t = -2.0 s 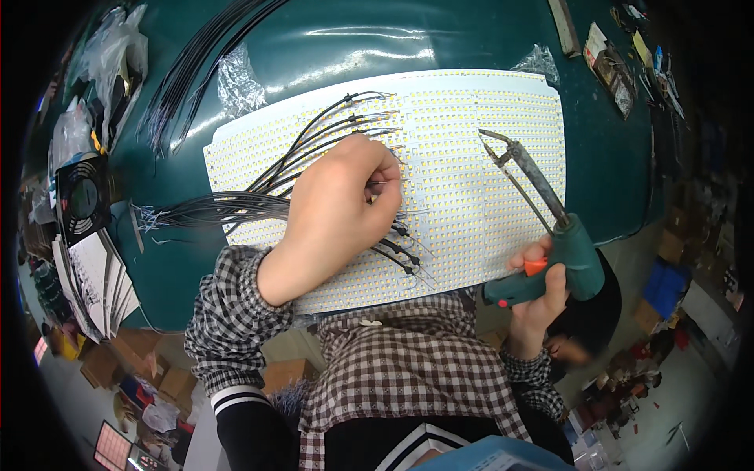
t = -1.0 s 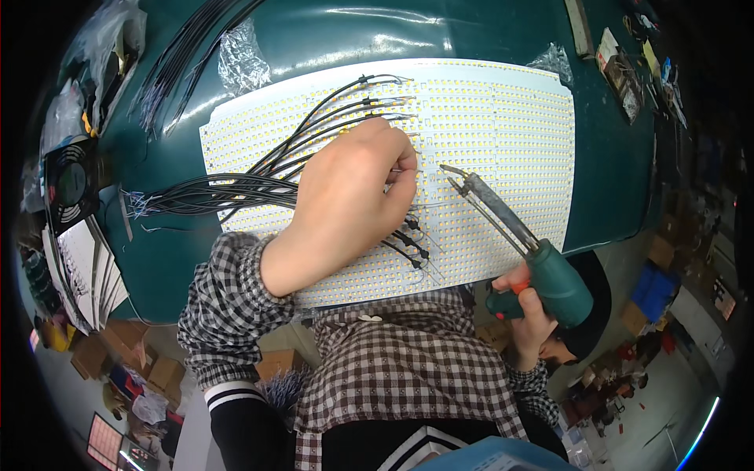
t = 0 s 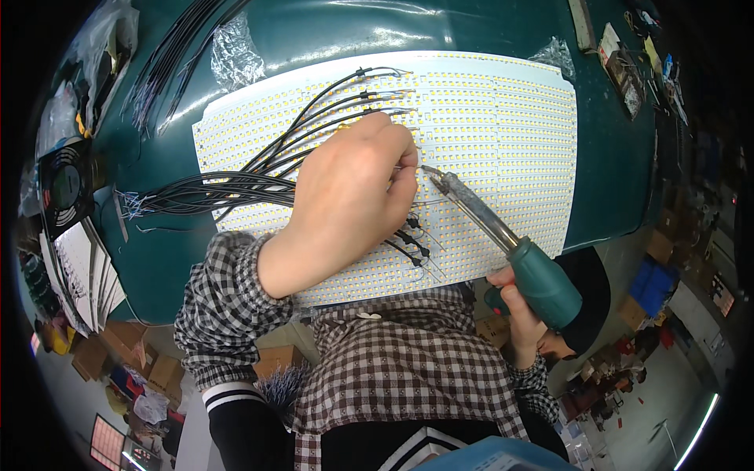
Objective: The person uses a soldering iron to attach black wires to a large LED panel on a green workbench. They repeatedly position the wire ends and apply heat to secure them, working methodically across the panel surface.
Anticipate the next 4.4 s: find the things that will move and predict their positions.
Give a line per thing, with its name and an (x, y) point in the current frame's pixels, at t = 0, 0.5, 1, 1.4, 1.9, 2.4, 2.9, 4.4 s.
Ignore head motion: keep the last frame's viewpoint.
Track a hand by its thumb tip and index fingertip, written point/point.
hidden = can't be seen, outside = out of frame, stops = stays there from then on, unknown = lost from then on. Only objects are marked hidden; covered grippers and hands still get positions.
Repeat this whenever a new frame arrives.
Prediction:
green soldering gun: (525, 256) (535, 258) (554, 247) (557, 251) (558, 251) (561, 253) (546, 261) (523, 265)
black wire with grommet: hidden hidden hidden (261, 215) (273, 211) (283, 205) (286, 203) (289, 203)
left hand: (405, 167)/(401, 165) (402, 167)/(400, 164) (367, 207)/(363, 200) (392, 200)/(389, 180) (392, 192)/(394, 185) (403, 195)/(399, 187) (401, 184)/(395, 178) (405, 182)/(399, 175)
right hand: (500, 287)/(502, 272) (509, 290)/(509, 270) (534, 277)/(532, 242) (536, 283)/(535, 244) (539, 281)/(537, 246) (540, 283)/(538, 249) (525, 295)/(526, 255) (502, 292)/(498, 277)

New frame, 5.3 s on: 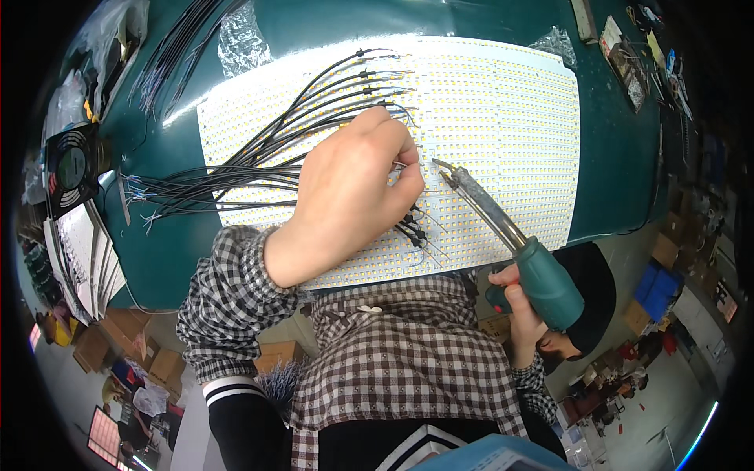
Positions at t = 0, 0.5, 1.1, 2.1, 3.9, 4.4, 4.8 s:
green soldering gun: (533, 256) (547, 249) (550, 247) (526, 264) (530, 261) (544, 250) (545, 251)
black wire with grommet: (289, 178) (280, 159) stops
left hand: (402, 163)/(397, 159) (374, 225)/(379, 214) (394, 176)/(393, 170) (405, 180)/(398, 171) (394, 184)/(384, 175) (387, 211)/(386, 199) (371, 199)/(371, 193)
right hand: (508, 284)/(502, 270) (523, 281)/(521, 250) (526, 279)/(527, 243) (487, 296)/(503, 273) (502, 289)/(500, 274) (521, 283)/(520, 252) (518, 282)/(517, 253)

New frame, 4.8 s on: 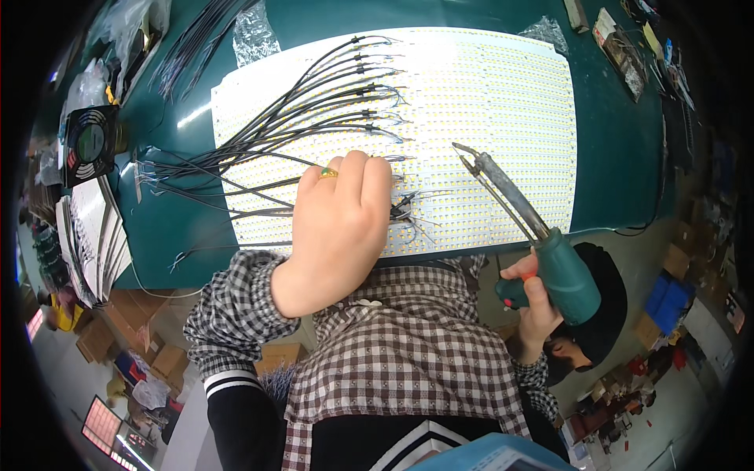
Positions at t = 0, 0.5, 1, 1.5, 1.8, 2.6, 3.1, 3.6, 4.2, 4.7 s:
green soldering gun: (554, 248) (553, 244) (554, 244) (555, 246) (555, 244) (560, 245) (561, 248) (562, 247) (557, 253) (551, 266)
black wire with grommet: (280, 210) (286, 212) (285, 218) (285, 219) (291, 214) (282, 212) (286, 213) (294, 214) (283, 209) (297, 212)
left hand: (378, 190)/(377, 182) (389, 188)/(391, 187) (393, 187)/(390, 186) (398, 184)/(390, 181) (398, 174)/(392, 169) (387, 175)/(389, 171) (391, 182)/(394, 176) (413, 174)/(407, 166) (408, 172)/(405, 164) (415, 180)/(413, 176)
right hand: (526, 280)/(526, 252) (527, 277)/(525, 251) (527, 279)/(530, 244) (530, 279)/(529, 248) (530, 278)/(532, 244) (537, 275)/(537, 239) (534, 279)/(534, 251) (541, 278)/(540, 240) (535, 283)/(538, 248) (524, 298)/(530, 264)

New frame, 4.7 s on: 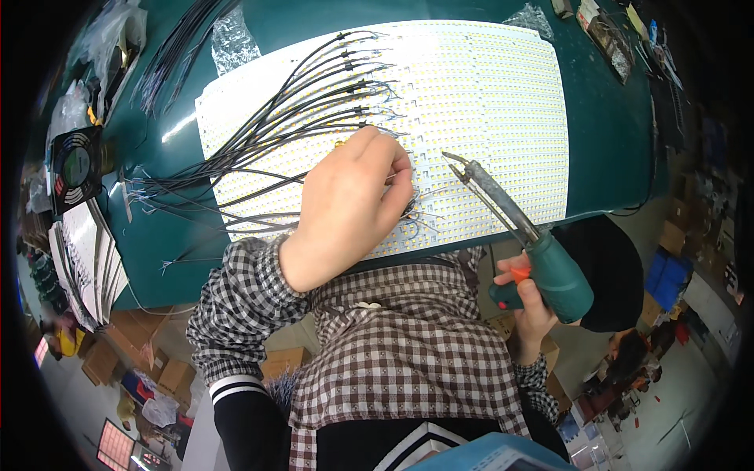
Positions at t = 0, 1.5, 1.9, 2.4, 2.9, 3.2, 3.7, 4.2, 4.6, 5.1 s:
green soldering gun: (543, 248) (523, 253) (524, 200) (542, 180) (534, 181) (542, 196) (562, 201) (573, 220) (569, 250) (537, 278)
left hand: (399, 173)/(396, 169) (396, 173)/(392, 168) (383, 178)/(379, 175) (369, 193)/(371, 181) (372, 194)/(375, 182) (375, 207)/(376, 194) (393, 211)/(399, 200) (400, 196)/(398, 190) stops
right hand: (519, 282)/(522, 248) (497, 280)/(498, 266) (510, 222)/(503, 217) (529, 210)/(522, 182) (524, 213)/(514, 188) (531, 216)/(515, 195) (551, 228)/(536, 201) (562, 253)/(548, 219) (555, 281)/(547, 238) (507, 307)/(515, 277)

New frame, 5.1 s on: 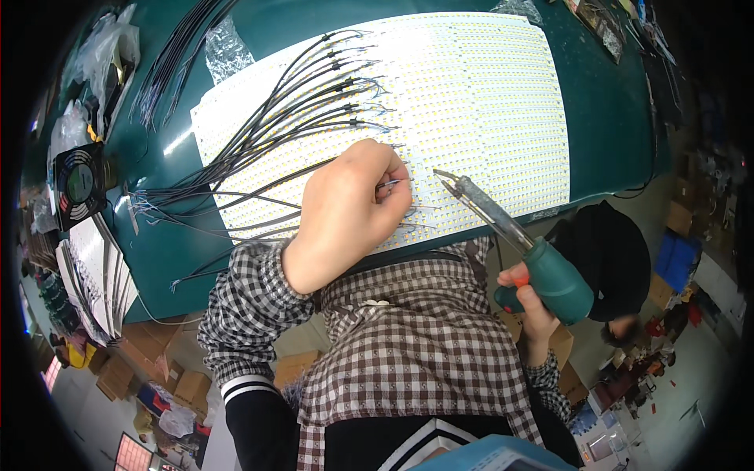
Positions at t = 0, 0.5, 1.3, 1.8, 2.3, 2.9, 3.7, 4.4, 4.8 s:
green soldering gun: (542, 258) (529, 258) (520, 257) (520, 258) (521, 218) (542, 165) (553, 159) (571, 192) (554, 202)
black wire with grommet: (285, 230) (287, 227) (290, 227) (292, 226) hidden hidden (292, 207) stops
black wire with grommet: hidden hidden hidden hidden hidden hidden (281, 255) (285, 217) hidden
left hand: (398, 185)/(394, 182) (402, 186)/(397, 183) (400, 186)/(395, 184) (401, 187)/(395, 183) (387, 181)/(383, 180) (365, 206)/(368, 187) (378, 227)/(383, 212) (396, 198)/(391, 192) (391, 201)/(389, 195)
right hand: (513, 289)/(519, 259) (502, 287)/(507, 267) (484, 289)/(500, 266) (485, 288)/(499, 269) (499, 246)/(507, 227) (531, 194)/(517, 177) (545, 186)/(522, 165) (566, 222)/(545, 193) (519, 245)/(511, 221)

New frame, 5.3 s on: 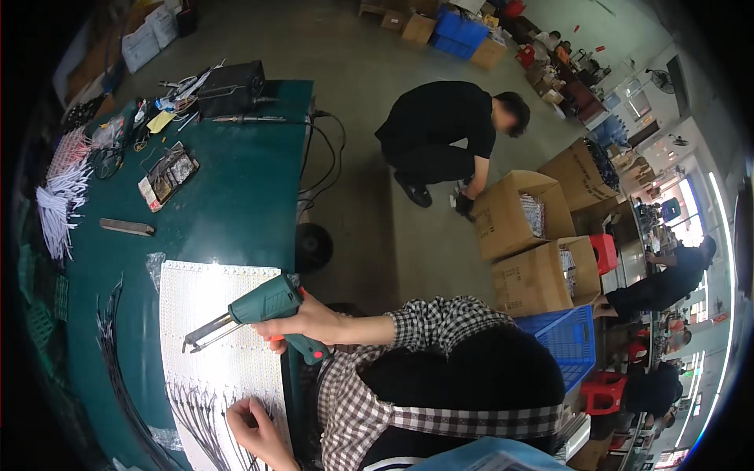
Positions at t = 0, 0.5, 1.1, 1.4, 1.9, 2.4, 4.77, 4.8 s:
green soldering gun: (250, 306) (246, 306) (284, 289) (312, 301) (322, 317) (334, 317) (327, 316) (326, 316)
right hand: (258, 330)/(257, 322) (257, 329)/(256, 325) (301, 307)/(289, 300) (331, 328)/(319, 313) (343, 348)/(330, 331) (354, 353)/(340, 334) (348, 352)/(341, 338) (347, 349)/(339, 337)

